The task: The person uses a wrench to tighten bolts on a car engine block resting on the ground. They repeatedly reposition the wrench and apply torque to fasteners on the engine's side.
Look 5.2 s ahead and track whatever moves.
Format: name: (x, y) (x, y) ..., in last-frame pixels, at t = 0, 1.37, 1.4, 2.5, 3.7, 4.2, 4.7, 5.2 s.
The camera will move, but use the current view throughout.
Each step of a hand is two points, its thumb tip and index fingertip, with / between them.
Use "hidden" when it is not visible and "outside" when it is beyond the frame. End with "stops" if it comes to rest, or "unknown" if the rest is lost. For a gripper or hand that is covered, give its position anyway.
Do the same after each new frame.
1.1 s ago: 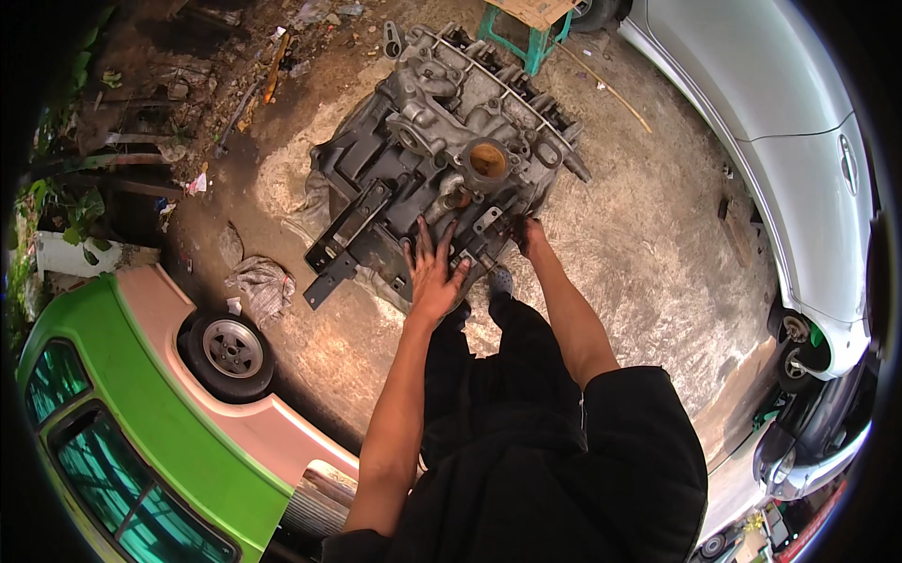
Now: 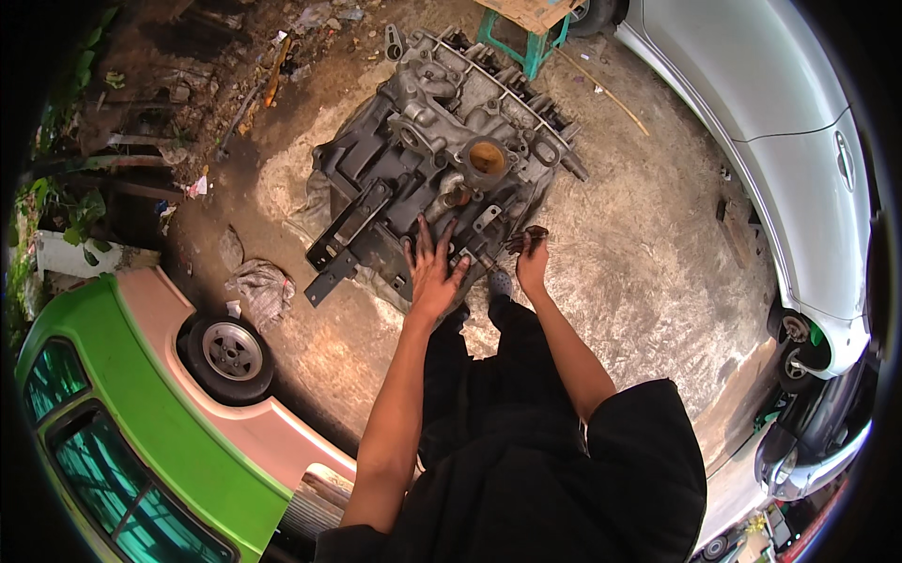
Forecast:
small metal wrench: (524, 238) (513, 246) (515, 246) (520, 229) (530, 231) (519, 229) (526, 219) (516, 246)
right hand: (523, 235)/(524, 231) (507, 246)/(511, 240) (513, 242)/(517, 236) (514, 212)/(511, 215) (530, 223)/(527, 223) (515, 212)/(509, 214) (523, 214)/(518, 215) (510, 251)/(515, 240)

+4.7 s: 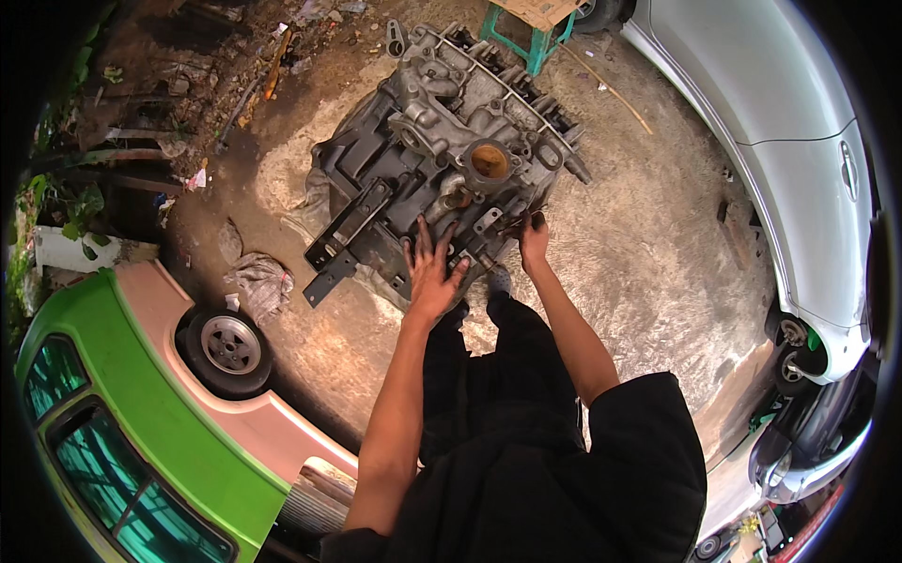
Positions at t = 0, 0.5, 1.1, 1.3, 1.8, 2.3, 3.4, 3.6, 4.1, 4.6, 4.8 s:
small metal wrench: (527, 218) (516, 245) (520, 228) (519, 227) (526, 219) (528, 231) (530, 220) (507, 246) (529, 234) (515, 241) (526, 247)
right hand: (524, 213)/(519, 214) (510, 250)/(515, 239) (517, 212)/(509, 214) (515, 211)/(507, 214) (518, 219)/(515, 216) (523, 228)/(524, 228) (523, 218)/(519, 217) (504, 247)/(506, 239) (525, 226)/(521, 232) (506, 236)/(510, 237) (517, 237)/(517, 240)

